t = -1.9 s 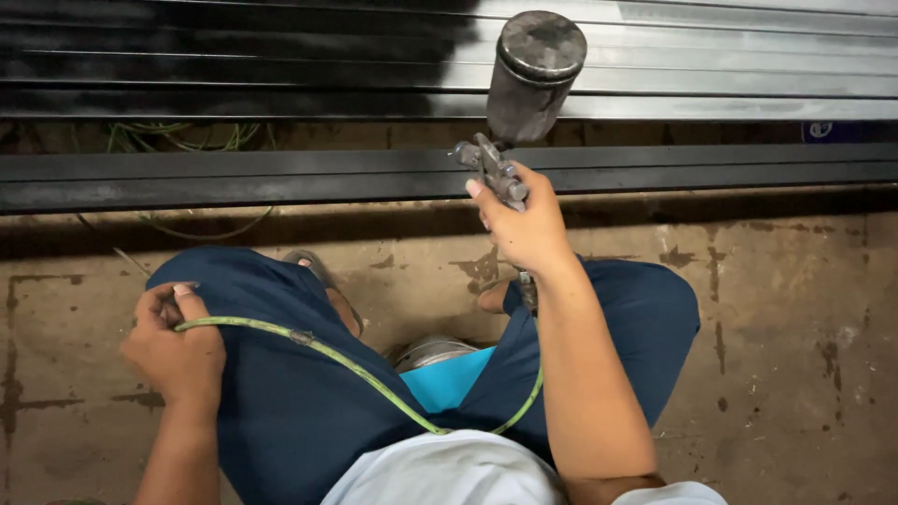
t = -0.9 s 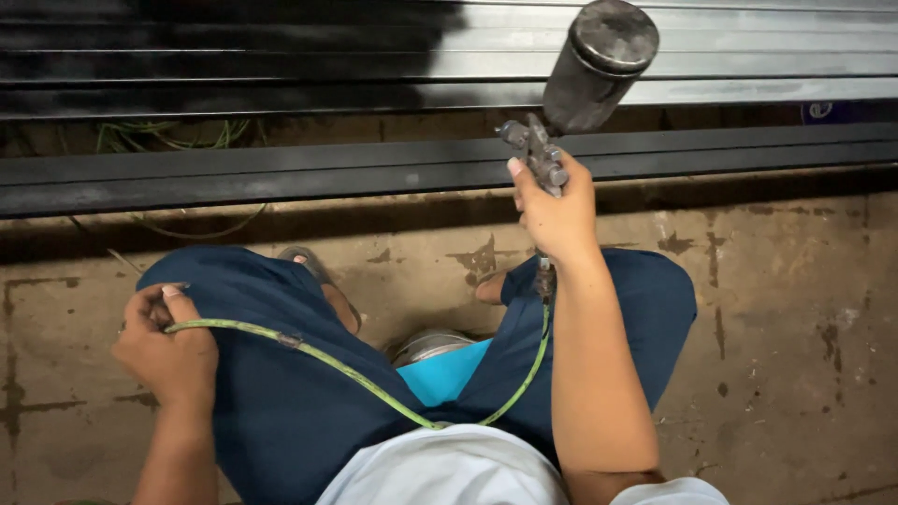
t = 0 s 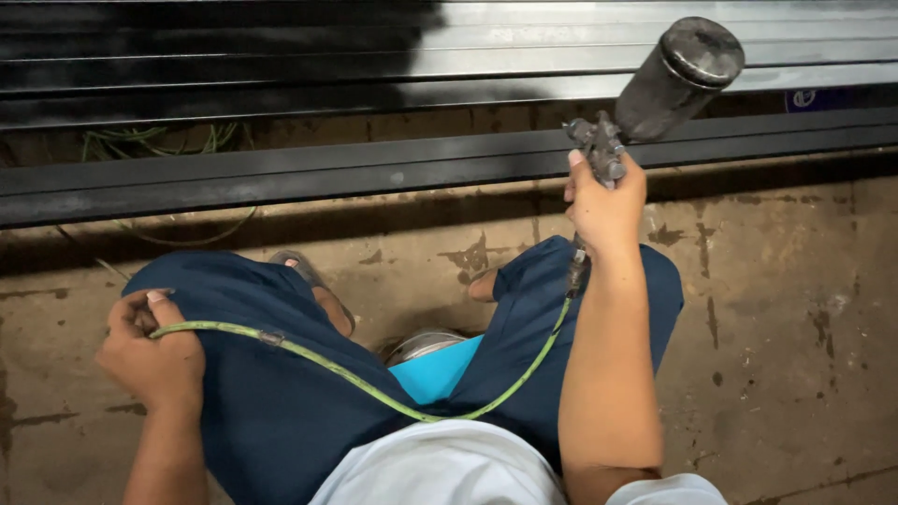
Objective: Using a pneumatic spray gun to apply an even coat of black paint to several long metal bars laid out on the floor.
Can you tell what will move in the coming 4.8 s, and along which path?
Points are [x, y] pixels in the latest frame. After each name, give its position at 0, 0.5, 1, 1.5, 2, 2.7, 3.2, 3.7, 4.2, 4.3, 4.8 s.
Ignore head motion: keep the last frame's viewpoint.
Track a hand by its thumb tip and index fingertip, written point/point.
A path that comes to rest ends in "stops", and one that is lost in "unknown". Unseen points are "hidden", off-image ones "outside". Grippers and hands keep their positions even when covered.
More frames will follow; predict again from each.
metal spray gun with paint cup: [626, 132] [634, 109] [587, 108] [540, 105] [489, 108] [454, 113] [488, 109] [529, 109] [570, 109] [578, 107] [625, 103]
green air hose: [390, 401] [405, 387] [394, 401] [384, 403] [374, 405] [369, 400] [370, 399] [379, 405] [387, 409] [389, 407] [406, 398]
right hand: [577, 153]/[578, 167] [584, 132]/[588, 144] [543, 136]/[549, 151] [502, 139]/[507, 152] [456, 144]/[462, 157] [420, 148]/[433, 160] [452, 142]/[460, 156] [487, 139]/[498, 154] [526, 136]/[534, 156] [534, 133]/[542, 151] [577, 126]/[579, 148]

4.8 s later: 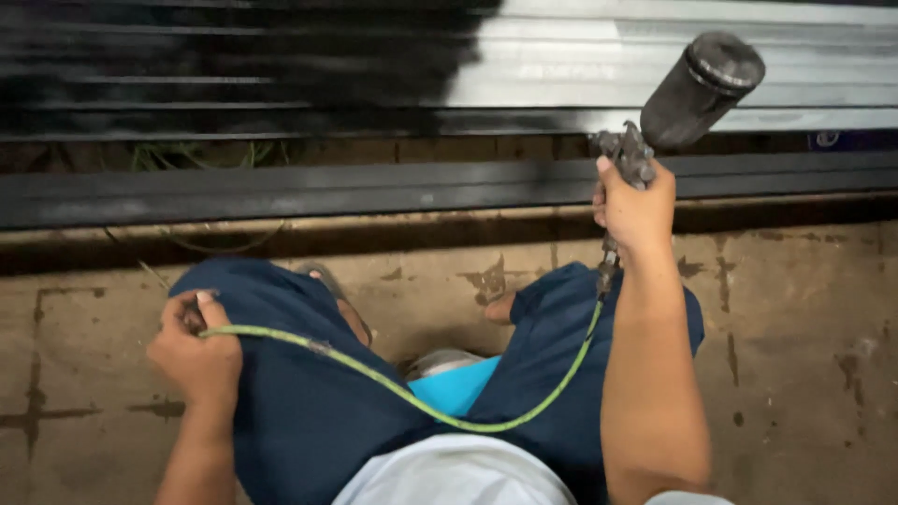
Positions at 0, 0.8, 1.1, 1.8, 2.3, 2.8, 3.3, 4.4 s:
metal spray gun with paint cup: [652, 137] [657, 139] [665, 139] [625, 139] [588, 137] [547, 132] [506, 129] [582, 131]
green air hose: [428, 410] [342, 384] [534, 390] [393, 412] [399, 421] [394, 421] [390, 427] [405, 432]
left hand: [202, 297]/[209, 300] [181, 316]/[186, 321] [148, 310]/[154, 318] [172, 298]/[186, 306] stops
right hand: [605, 156]/[606, 177] [613, 163]/[606, 181] [619, 159]/[620, 190] [583, 166]/[585, 195] [550, 170]/[555, 194] [512, 168]/[523, 191] [477, 169]/[488, 189] [543, 159]/[548, 185]

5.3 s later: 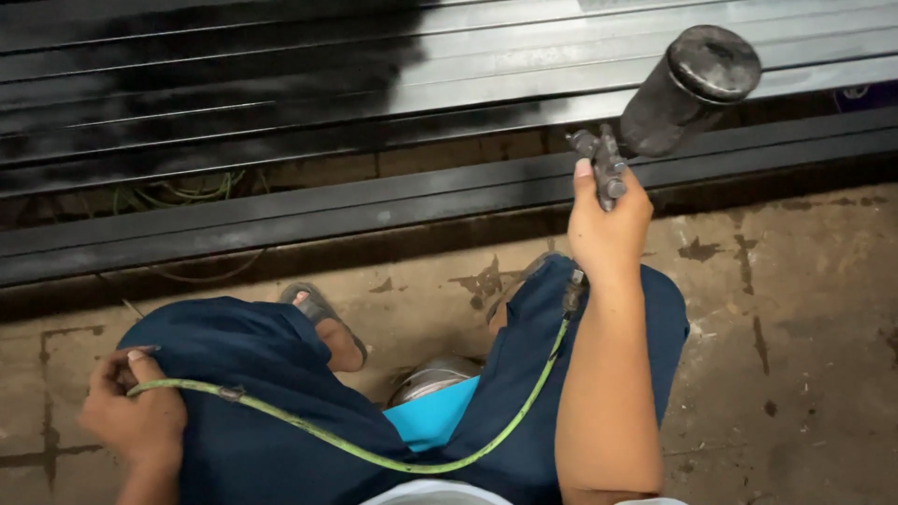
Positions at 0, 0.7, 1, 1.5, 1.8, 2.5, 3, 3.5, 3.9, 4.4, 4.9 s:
metal spray gun with paint cup: [631, 143] [645, 153] [639, 151] [589, 149] [559, 154] [507, 157] [462, 160] [431, 163] [436, 160] [562, 149] [630, 147]
green air hose: [382, 462] [388, 461] [388, 462] [378, 474] [380, 483] [374, 489] [371, 487] [364, 486] [363, 488] [379, 484] [387, 463]
right hand: [587, 164]/[584, 167] [595, 181]/[611, 138] [594, 181]/[611, 138] [550, 187]/[564, 142] [524, 195]/[529, 150] [474, 200]/[474, 155] [439, 205]/[433, 160] [412, 212]/[400, 166] [413, 211]/[407, 162] [527, 183]/[536, 140] [592, 168]/[609, 126]

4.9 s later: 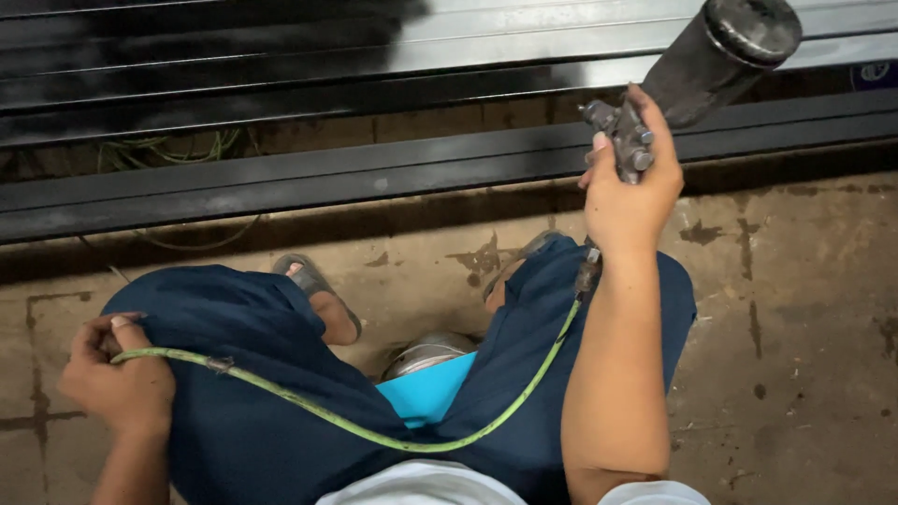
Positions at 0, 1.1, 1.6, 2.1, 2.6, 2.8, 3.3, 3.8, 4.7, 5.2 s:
metal spray gun with paint cup: [650, 115] [624, 106] [640, 112] [686, 120] [609, 116] [636, 113] [727, 65] [693, 62] [587, 62] [511, 63]
green air hose: [379, 438] [379, 438] [380, 440] [389, 427] [381, 452] [380, 443] [401, 395] [402, 394] [387, 436] [379, 456]
right hand: [606, 138]/[628, 91] [584, 136]/[600, 90] [599, 139]/[616, 92] [639, 137]/[664, 93] [571, 143]/[588, 97] [593, 138]/[617, 89] [699, 64]/[713, 39] [656, 73]/[667, 27] [549, 82]/[552, 27] [479, 89]/[471, 37]

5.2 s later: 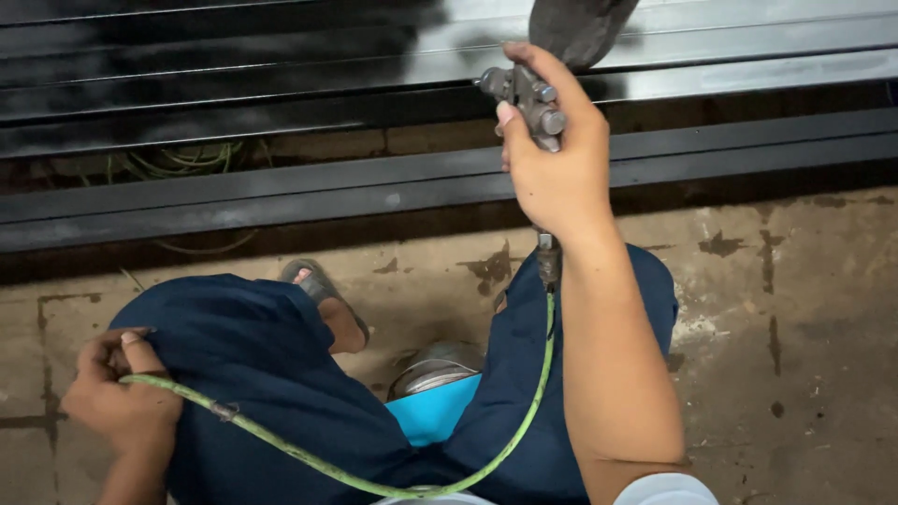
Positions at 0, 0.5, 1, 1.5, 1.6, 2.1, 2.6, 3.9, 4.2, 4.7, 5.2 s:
metal spray gun with paint cup: [544, 81] [479, 77] [503, 74] [564, 71] [577, 68] [640, 68] [706, 75] [585, 87] [535, 87] [482, 101] [520, 100]
green air hose: [393, 491] [373, 497] [379, 496] [385, 481] [390, 478] [398, 456] [413, 436] [397, 491] [392, 501] outside outside
right hand: [508, 107]/[501, 53] [449, 114]/[432, 55] [473, 100]/[462, 43] [528, 89]/[530, 31] [542, 89]/[544, 30] [608, 81]/[616, 29] [672, 79]/[690, 31] [553, 102]/[554, 44] [503, 110]/[497, 51] [453, 130]/[439, 74] [489, 117]/[479, 63]

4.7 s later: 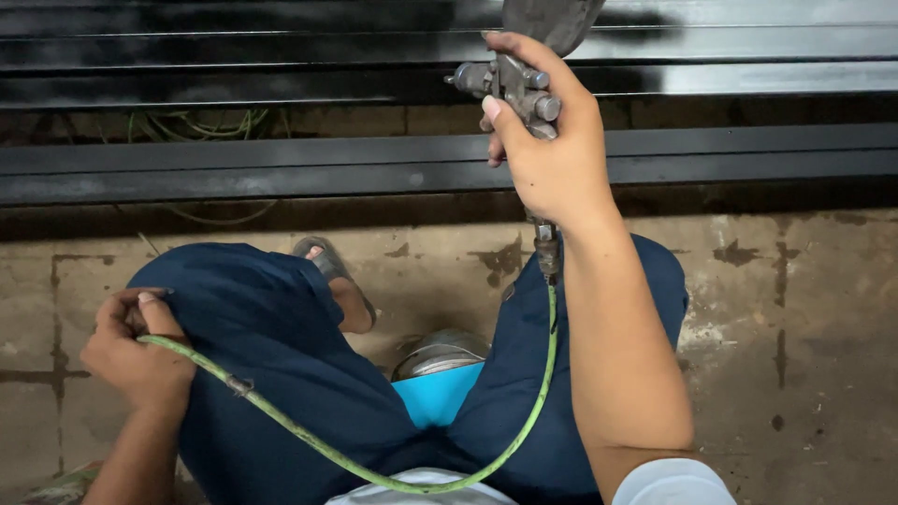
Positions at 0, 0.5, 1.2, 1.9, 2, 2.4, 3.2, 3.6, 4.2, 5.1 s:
metal spray gun with paint cup: [528, 73] [564, 76] [615, 78] [689, 90] [703, 91] [755, 89] [787, 90] [758, 87] [710, 86] [627, 84]
green air hose: [400, 485] [401, 480] [407, 472] [419, 456] [419, 454] [426, 439] [421, 419] [418, 431] [414, 449] [411, 473]
right hand: [495, 102]/[486, 42] [530, 92]/[527, 34] [584, 95]/[590, 38] [654, 96]/[682, 47] [667, 98]/[697, 49] [713, 89]/[751, 51] [748, 93]/[780, 48] [718, 92]/[745, 46] [671, 95]/[687, 43] [592, 99]/[597, 43]

